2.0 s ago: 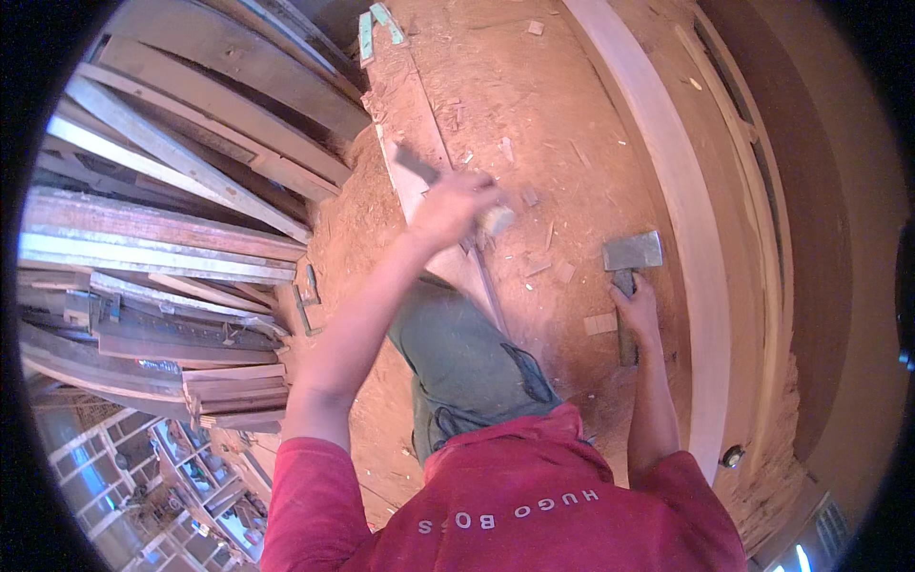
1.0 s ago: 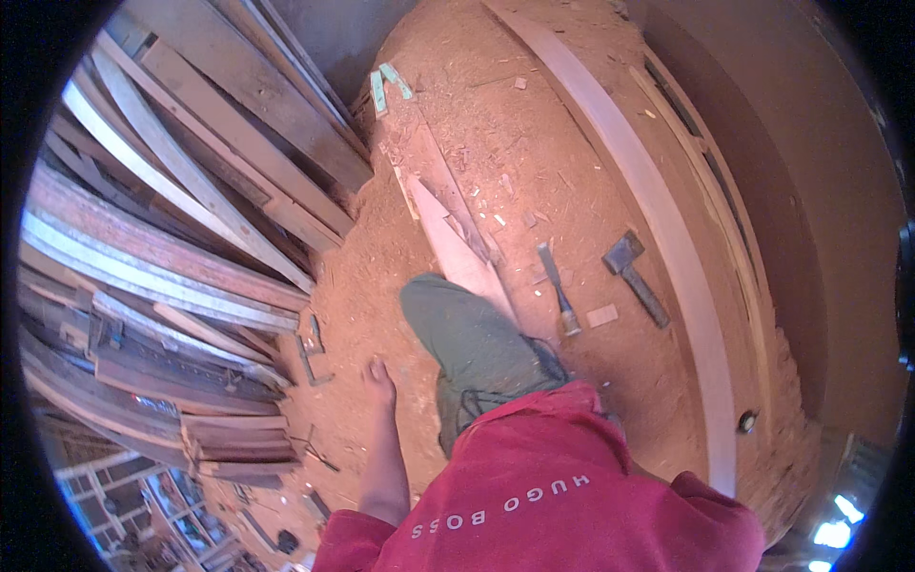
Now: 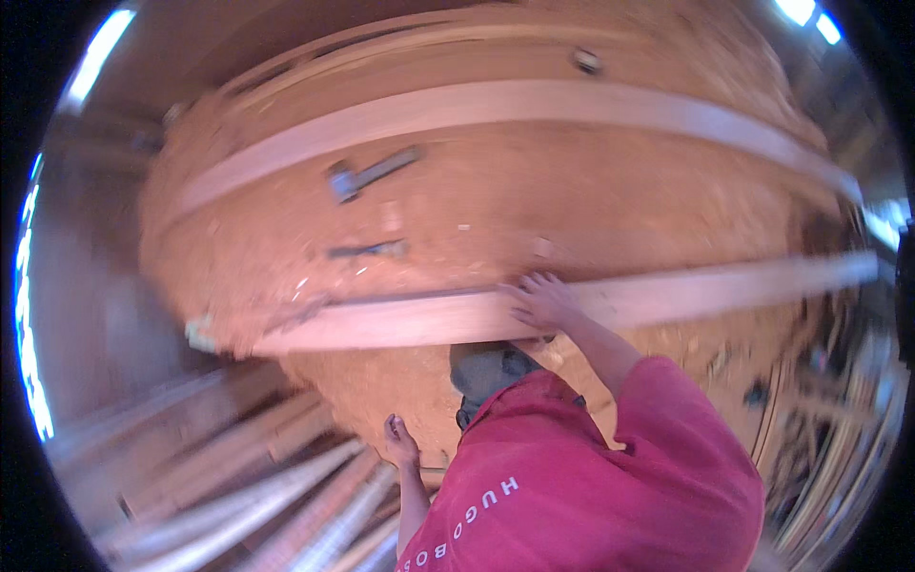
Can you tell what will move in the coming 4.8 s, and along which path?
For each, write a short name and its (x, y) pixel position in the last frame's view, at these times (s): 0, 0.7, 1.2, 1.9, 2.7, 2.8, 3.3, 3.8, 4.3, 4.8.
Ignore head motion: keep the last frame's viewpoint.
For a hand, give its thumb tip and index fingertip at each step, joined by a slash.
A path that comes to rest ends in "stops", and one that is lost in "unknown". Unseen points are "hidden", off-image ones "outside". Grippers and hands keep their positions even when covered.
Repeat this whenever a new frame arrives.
long wooden beam with tapered end: (600, 303) (600, 303) (600, 303) (600, 303) (737, 265) (733, 266) (729, 276) (754, 264) (759, 265) (766, 270)
left hand: (397, 418)/(392, 415) (601, 336)/(582, 317) (698, 324)/(693, 310) (720, 299)/(730, 258) (721, 306)/(730, 264) (719, 310)/(730, 267) (723, 321)/(724, 273) (725, 297)/(717, 258) (738, 301)/(732, 263) (741, 283)/(748, 262)
right hand: (517, 312)/(506, 284) (649, 337)/(651, 320) (740, 343)/(741, 337) (779, 296)/(791, 265) (781, 271)/(779, 262) (780, 273)/(778, 261) (775, 277)/(771, 265) (798, 281)/(803, 256) (798, 269)/(799, 261) (799, 265)/(797, 253)

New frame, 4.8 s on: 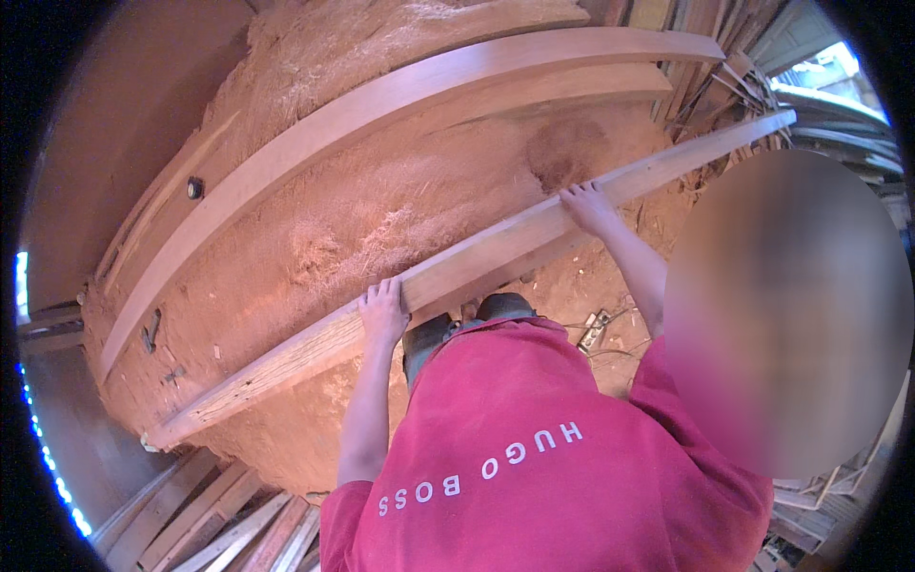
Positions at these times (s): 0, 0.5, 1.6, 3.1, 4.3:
long wooden beam with tapered end: (493, 252) (491, 293) (474, 251) (163, 439) (163, 439)
left hand: (402, 308)/(398, 279) (391, 348)/(386, 313) (375, 318)/(366, 277) (412, 337)/(379, 301) (293, 498)/(304, 495)
right hand: (575, 210)/(564, 193) (576, 255)/(553, 225) (557, 235)/(538, 193) (514, 234)/(490, 204) (209, 434)/(189, 418)

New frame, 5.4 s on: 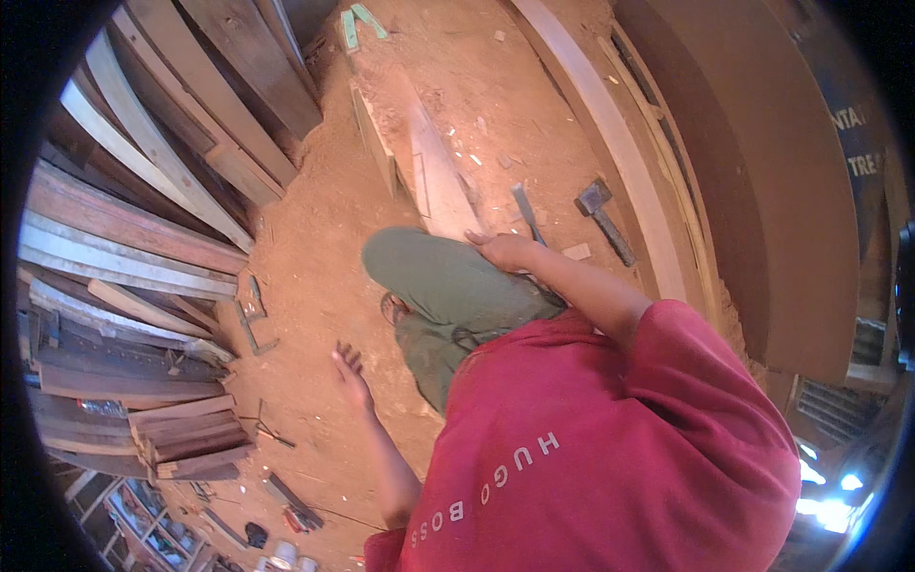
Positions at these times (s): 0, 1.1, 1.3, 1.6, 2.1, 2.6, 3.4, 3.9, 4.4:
chisel with wooden handle: (530, 219) (483, 220) (373, 218) (383, 211) (385, 215) (389, 201) (390, 206) (393, 197) (402, 196)
short-handled hatchet: (603, 219) (595, 209) (586, 212) (590, 221) (569, 200) (551, 145) (517, 183) (507, 180) (469, 181)
left hand: (335, 355)/(339, 343) (527, 222)/(525, 201) (423, 201)/(401, 184) (423, 176)/(418, 183) (425, 184)/(420, 190) (431, 184)/(423, 188) (430, 184)/(425, 189) (434, 180)/(428, 182) (451, 184)/(442, 174)
right hand: (477, 257)/(465, 241) (592, 232)/(590, 222) (600, 239)/(609, 221) (595, 232)/(598, 220) (572, 226)/(574, 207) (537, 191)/(549, 140) (528, 210)/(523, 184) (526, 214)/(518, 181) (505, 206)/(496, 171)

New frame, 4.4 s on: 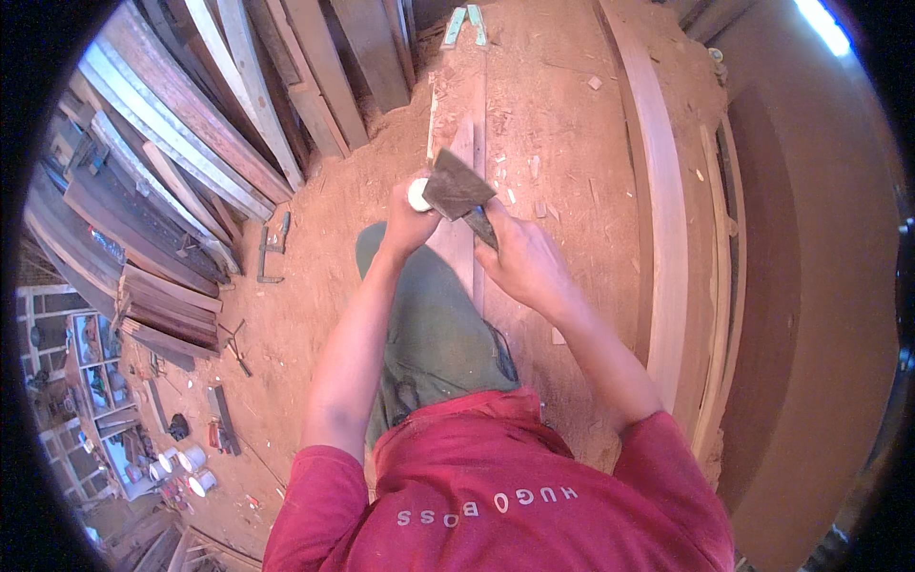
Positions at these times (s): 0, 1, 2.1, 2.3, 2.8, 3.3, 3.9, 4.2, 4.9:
chisel with wooden handle: (420, 194) (417, 191) (411, 192) (410, 192) (398, 200) (404, 186) (457, 193) (453, 197) (433, 198)
short-handled hatchet: (469, 203) (483, 194) (530, 238) (569, 199) (509, 212) (525, 242) (621, 230) (577, 210) (532, 221)
left hand: (450, 198)/(445, 184) (439, 189)/(429, 177) (436, 189)/(430, 187) (432, 188)/(426, 184) (419, 197)/(412, 197) (430, 180)/(424, 182) (477, 194)/(467, 189) (477, 198)/(464, 190) (462, 199)/(449, 184)
right hand: (481, 241)/(489, 200) (479, 231)/(487, 186) (507, 266)/(517, 253) (481, 221)/(496, 183) (494, 250)/(506, 215) (508, 269)/(518, 244) (529, 234)/(541, 224) (527, 237)/(537, 236) (510, 253)/(519, 245)

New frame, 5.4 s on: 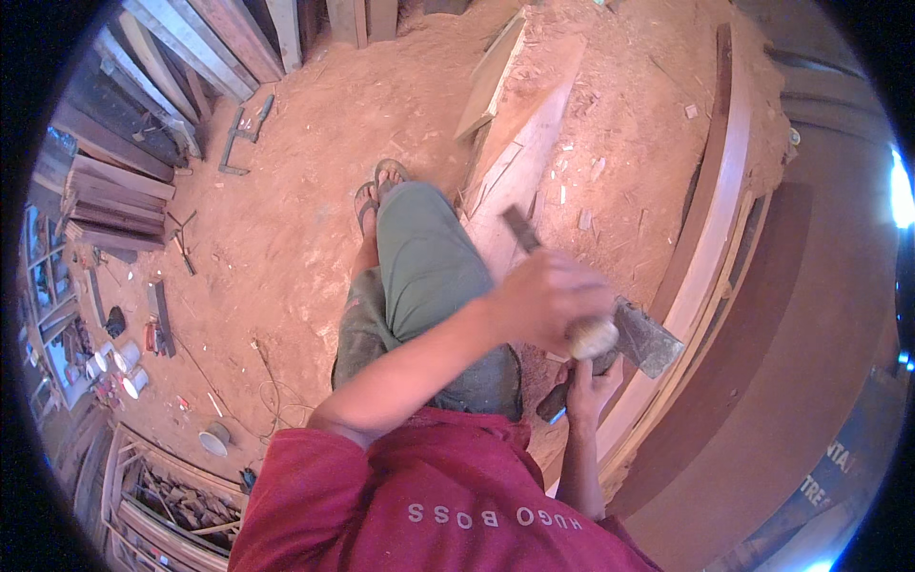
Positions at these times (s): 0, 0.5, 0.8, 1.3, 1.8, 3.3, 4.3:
chisel with wooden handle: (555, 277) (519, 258) (513, 256) (513, 252) (523, 243) (518, 245) (395, 161)
short-handled hatchet: (618, 352) (602, 335) (600, 329) (599, 331) (626, 338) (654, 352) (569, 151)
left hand: (590, 338)/(599, 314) (561, 306)/(556, 276) (555, 301)/(554, 273) (558, 289)/(551, 266) (572, 275)/(563, 248) (566, 276)/(567, 249) (382, 114)/(381, 125)
right hand: (582, 351)/(594, 345) (571, 344)/(579, 338) (566, 339)/(575, 334) (568, 341)/(577, 333) (587, 343)/(598, 338) (615, 337)/(617, 339) (535, 177)/(552, 178)

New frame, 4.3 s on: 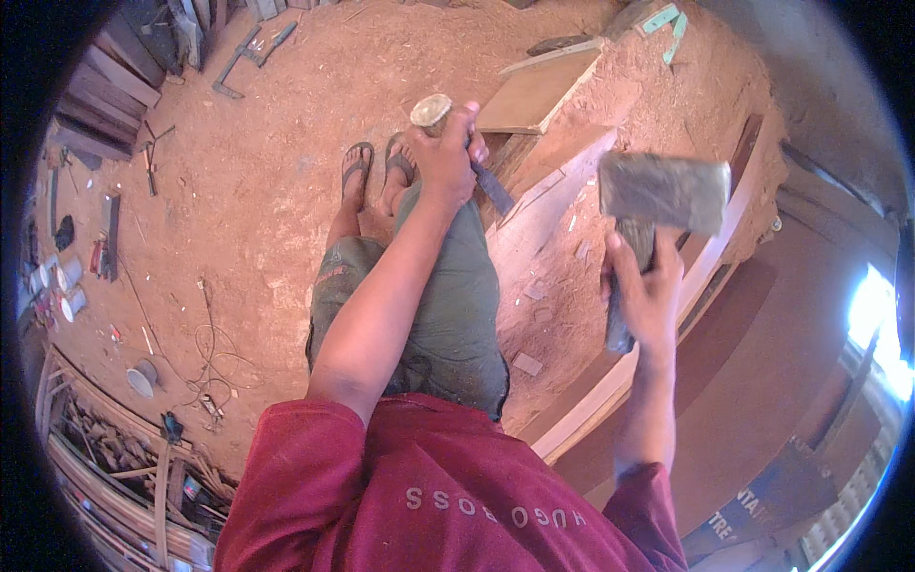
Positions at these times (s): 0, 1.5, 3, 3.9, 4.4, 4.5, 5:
chisel with wooden handle: (466, 157) (477, 182) (540, 217) (544, 220) (561, 243) (556, 242) (551, 243)
short-handled hatchet: (646, 226) (450, 99) (556, 348) (601, 301) (619, 325) (631, 311) (677, 358)
left hand: (472, 105)/(463, 114) (469, 121)/(461, 127) (567, 215)/(559, 211) (565, 239)/(572, 222) (582, 257)/(577, 245) (579, 251)/(574, 238) (565, 258)/(564, 244)
right hand: (612, 237)/(621, 239) (472, 127)/(487, 104) (542, 361)/(545, 346) (590, 339)/(607, 313) (618, 346)/(629, 340) (621, 345)/(628, 337) (617, 354)/(630, 344)

